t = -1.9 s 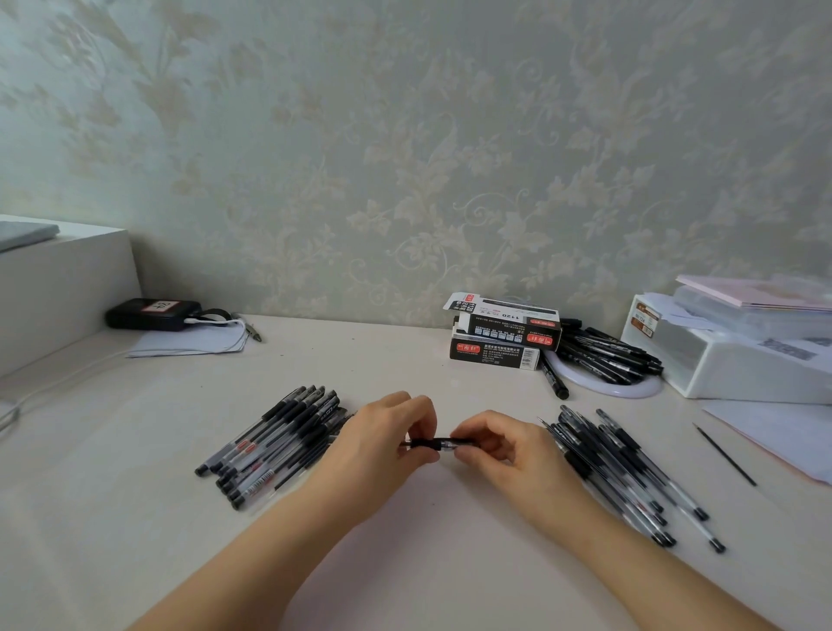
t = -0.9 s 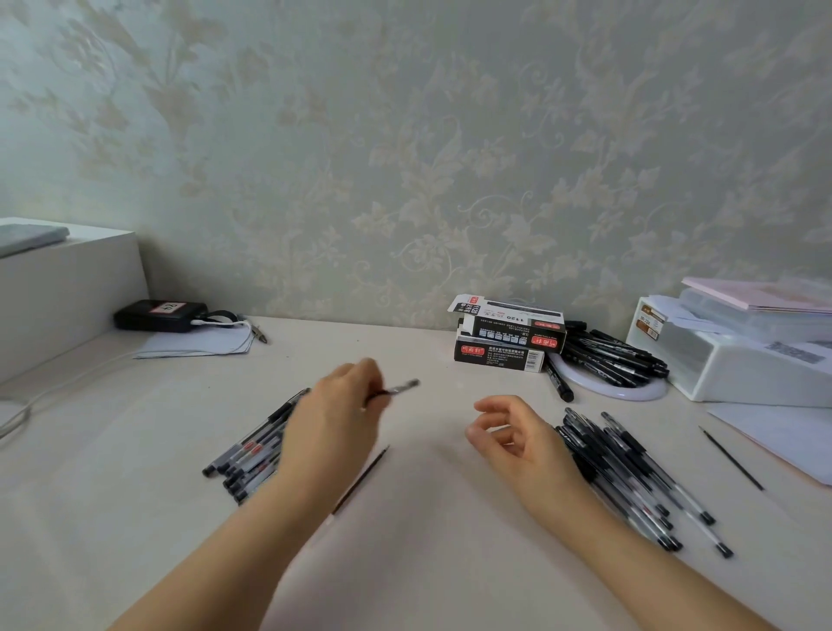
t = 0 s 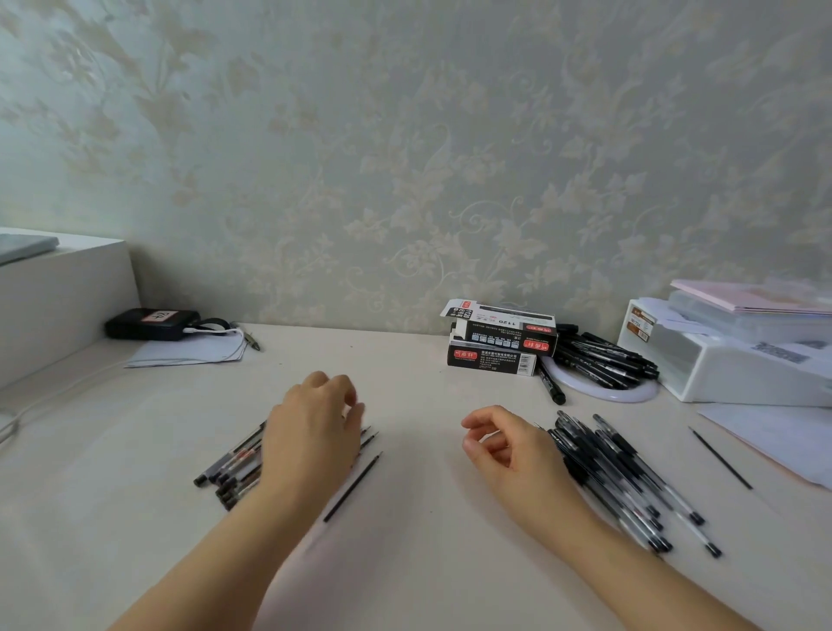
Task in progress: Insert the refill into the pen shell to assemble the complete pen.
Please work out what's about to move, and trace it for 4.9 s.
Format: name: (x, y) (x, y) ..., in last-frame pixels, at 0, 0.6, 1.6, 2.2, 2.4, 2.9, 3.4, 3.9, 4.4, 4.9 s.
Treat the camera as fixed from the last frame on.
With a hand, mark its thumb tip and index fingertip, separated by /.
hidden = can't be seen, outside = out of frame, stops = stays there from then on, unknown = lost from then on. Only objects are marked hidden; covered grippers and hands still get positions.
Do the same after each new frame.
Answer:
clear gel pen with black grip: (325, 445) (298, 475) stops
clear pen cap with black clip: (366, 417) (345, 434) stops
clear gel pen with black grip: hidden hidden (527, 462) (432, 449) (430, 452) (436, 449) (417, 448) (420, 442) (433, 444) hidden
clear pen cap with black clip: hidden hidden (514, 387) (467, 432) (466, 438) (452, 439) (491, 423) (457, 458) hidden hidden
small silver pen nose cone: hidden hidden hidden hidden hidden hidden (436, 443) (439, 435) (456, 444) hidden
left hand: (357, 394)/(355, 396) (424, 446)/(423, 456) (460, 442)/(451, 455) (442, 448)/(448, 453) (445, 446)/(442, 462) (458, 439)/(414, 463) (428, 456)/(407, 459) (436, 445)/(418, 443) (453, 442)/(438, 441) (446, 442)/(443, 453)
right hand: (466, 444)/(462, 433) (541, 433)/(550, 434) (512, 375)/(492, 393) (449, 435)/(450, 438) (445, 442)/(447, 446) (451, 427)/(455, 446) (486, 420)/(487, 428) (460, 456)/(459, 454) (453, 431)/(456, 456) (451, 447)/(452, 444)

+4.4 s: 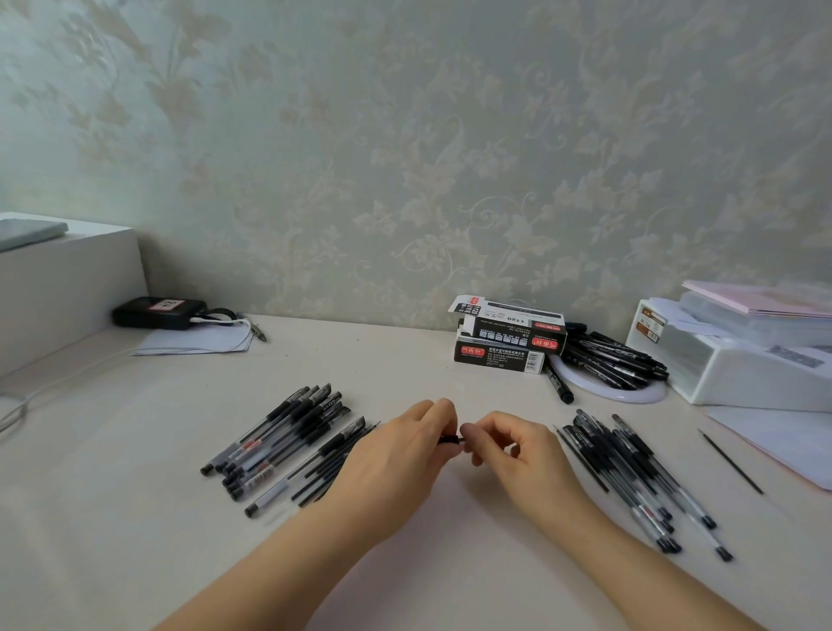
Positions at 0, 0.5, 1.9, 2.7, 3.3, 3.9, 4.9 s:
clear gel pen with black grip: (442, 440) hidden (438, 440) (433, 432) (449, 424) (372, 398) (429, 405)
small silver pen nose cone: (464, 440) hidden hidden hidden (463, 465) stops
thin black ink refill: hidden hidden hidden (454, 428) (476, 409) (519, 432) (551, 463)
left hand: (462, 438)/(447, 437) (455, 437)/(451, 448) (463, 438)/(460, 441) (439, 425)/(459, 417) (450, 426)/(484, 391) (371, 407)/(378, 402) (452, 405)/(445, 424)
right hand: (462, 426)/(464, 452) (459, 443)/(460, 439) (462, 426)/(461, 442) (454, 468)/(449, 464) (494, 399)/(485, 402) (524, 430)/(526, 440) (428, 457)/(428, 462)

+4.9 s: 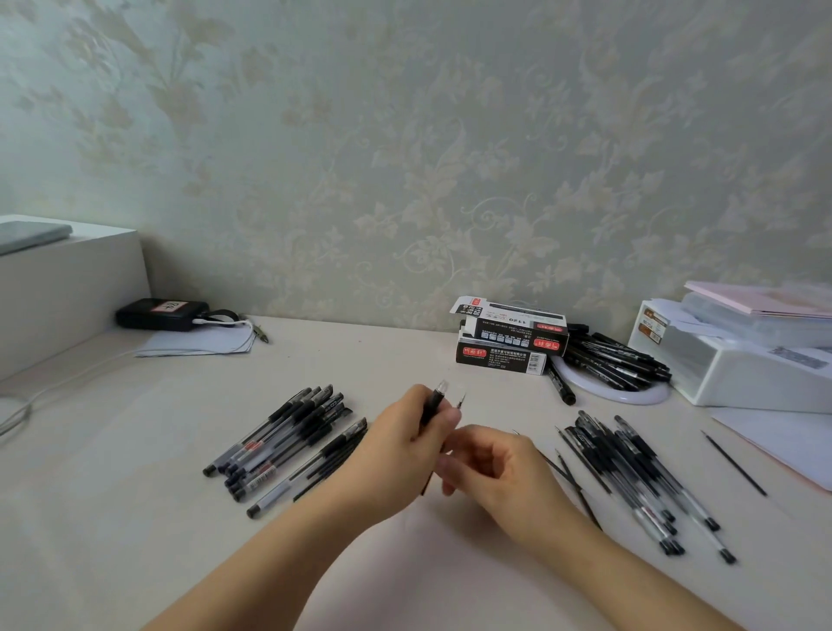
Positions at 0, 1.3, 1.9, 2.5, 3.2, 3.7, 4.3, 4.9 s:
clear gel pen with black grip: (430, 406) (426, 429) (426, 448) (423, 450) (435, 446) stops
small silver pen nose cone: (465, 466) (465, 466) (487, 439) (464, 442) stops
thin black ink refill: (442, 448) (470, 405) (462, 442) hidden hidden hidden hidden hidden
left hand: (454, 406)/(446, 426) (443, 413)/(451, 413) (448, 439)/(469, 437) (447, 439)/(466, 440) (458, 446)/(459, 446) (460, 449)/(459, 444) (457, 445)/(455, 445) (461, 452)/(451, 451)
right hand: (430, 458)/(429, 463) (450, 442)/(460, 426) (481, 425)/(481, 427) (465, 441)/(463, 436) (465, 419)/(467, 465) (469, 418)/(466, 467) (458, 432)/(458, 453) (461, 432)/(469, 464)

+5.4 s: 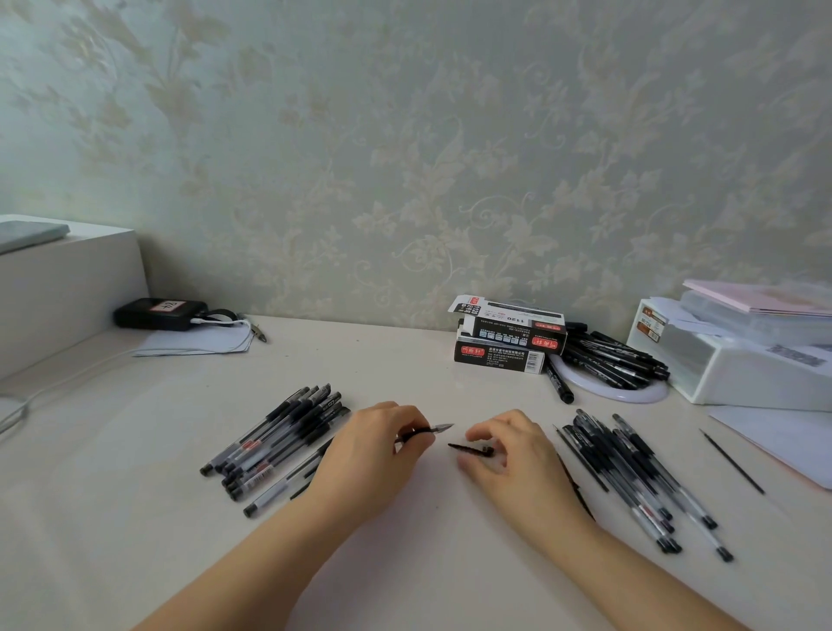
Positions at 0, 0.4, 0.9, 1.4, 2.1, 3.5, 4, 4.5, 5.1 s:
clear gel pen with black grip: (408, 435) (412, 442) (423, 446) (419, 444) (340, 411) hidden hidden hidden hidden
clear pen cap with black clip: (473, 449) (461, 449) (454, 446) (452, 450) (356, 400) hidden hidden hidden hidden
clear gel pen with black grip: hidden hidden hidden hidden hidden (584, 437) (567, 399) (455, 444) (436, 442)
clear pen cap with black clip: hidden hidden hidden hidden hidden (573, 430) (558, 383) (494, 421) (461, 432)
left hand: (431, 428)/(432, 433) (426, 436)/(436, 436) (435, 441)/(452, 441) (446, 436)/(451, 440) (337, 396)/(337, 399) (414, 436)/(420, 447) (417, 435)/(424, 445) (457, 416)/(448, 461) (459, 429)/(429, 444)
right hand: (461, 452)/(463, 440) (464, 450)/(462, 446) (459, 453)/(453, 445) (455, 455)/(450, 445) (455, 441)/(454, 431) (575, 428)/(582, 424) (568, 395)/(578, 392) (481, 416)/(480, 422) (460, 427)/(454, 444)

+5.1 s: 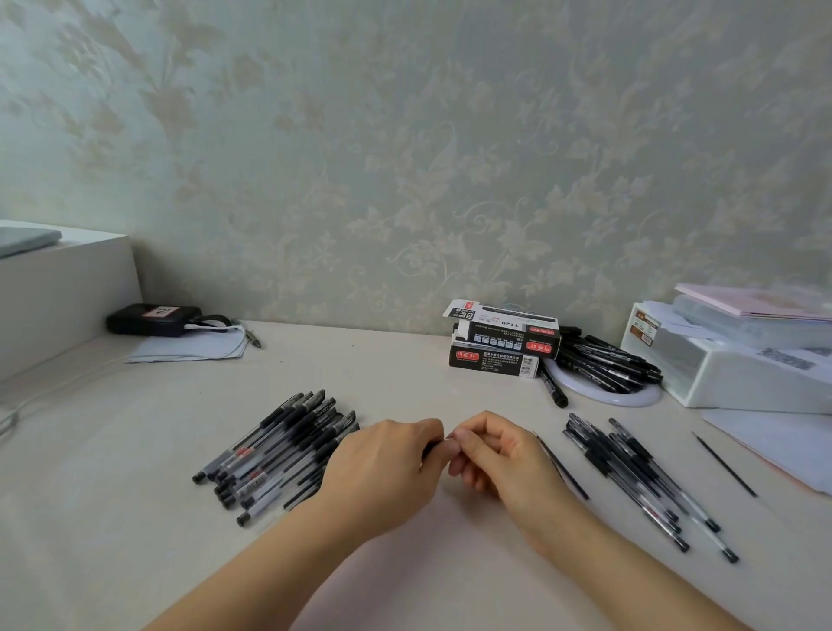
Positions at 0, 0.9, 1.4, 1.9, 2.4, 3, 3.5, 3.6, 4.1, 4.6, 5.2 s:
clear gel pen with black grip: (430, 448) (424, 439) (433, 446) (431, 441) (430, 444) (428, 439) (427, 443) (426, 444) (436, 436) (409, 434) (406, 438)
clear pen cap with black clip: (455, 437) (460, 452) (456, 481) stops
small silver pen nose cone: hidden (448, 433) (460, 443) (458, 439) (457, 443) (478, 426) (468, 453) stops
thin black ink refill: hidden hidden hidden hidden hidden (454, 430) (452, 436) (450, 436) (463, 420) (514, 494) (482, 470)
left hand: (453, 435)/(423, 450) (436, 434)/(431, 436) (452, 445)/(445, 434) (448, 438)/(442, 443) (449, 441)/(445, 446) (442, 436)/(452, 429) (440, 439)/(456, 427) (441, 438)/(458, 426) (453, 435)/(467, 405) (423, 429)/(429, 421) (421, 429)/(427, 425)
right hand: (454, 432)/(448, 450) (467, 459)/(464, 460) (459, 430)/(457, 448) (457, 427)/(458, 439) (457, 439)/(456, 445) (477, 429)/(475, 422) (463, 449)/(458, 454) (465, 436)/(459, 444) (479, 408)/(465, 411) (519, 412)/(522, 423) (489, 475)/(487, 464)

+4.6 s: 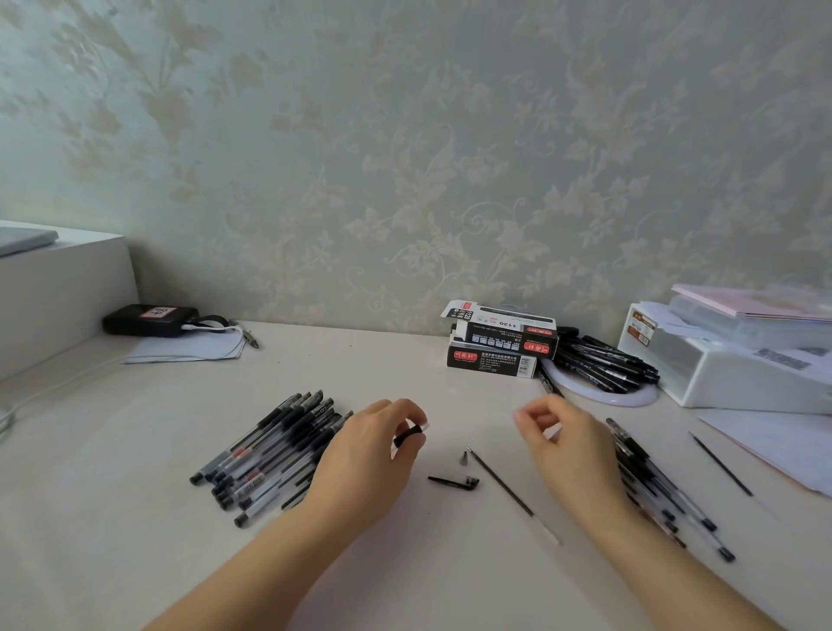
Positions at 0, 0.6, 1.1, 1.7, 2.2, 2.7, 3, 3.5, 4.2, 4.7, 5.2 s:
clear gel pen with black grip: (407, 435) (404, 439) (371, 419) (360, 429) (367, 421) (406, 481) (428, 445) (411, 450) (419, 452) (377, 439) (416, 441)
small silver pen nose cone: (464, 458) (464, 458) (464, 458) (464, 458) (464, 458) (464, 458) (464, 458) (464, 458) (464, 458) (462, 459) (467, 426)
thin black ink refill: (512, 494) (480, 470) (517, 438) hidden hidden hidden hidden hidden hidden hidden hidden
thin black ink refill: hidden hidden hidden hidden (335, 502) (421, 495) (449, 436) (493, 425) (453, 433) (395, 430) (443, 425)
thin black ink refill: hidden hidden hidden (343, 513) (386, 547) (386, 547) (386, 547) (386, 547) (386, 547) (357, 509) hidden
left hand: (421, 429)/(427, 421) (419, 429)/(425, 425) (378, 419)/(376, 414) (358, 419)/(352, 426) (417, 452)/(360, 445) (416, 479)/(390, 483) (460, 440)/(439, 461) (438, 438)/(444, 448) (452, 442)/(453, 448) (402, 466)/(382, 445) (446, 428)/(447, 427)
right hand: (517, 412)/(520, 423) (487, 475)/(485, 464) (535, 446)/(523, 444) (489, 444)/(478, 437) (488, 432)/(481, 429) (482, 434)/(474, 430) (455, 429)/(449, 444) (539, 393)/(529, 412) (478, 412)/(456, 422) (458, 460)/(463, 461) (470, 425)/(465, 420)

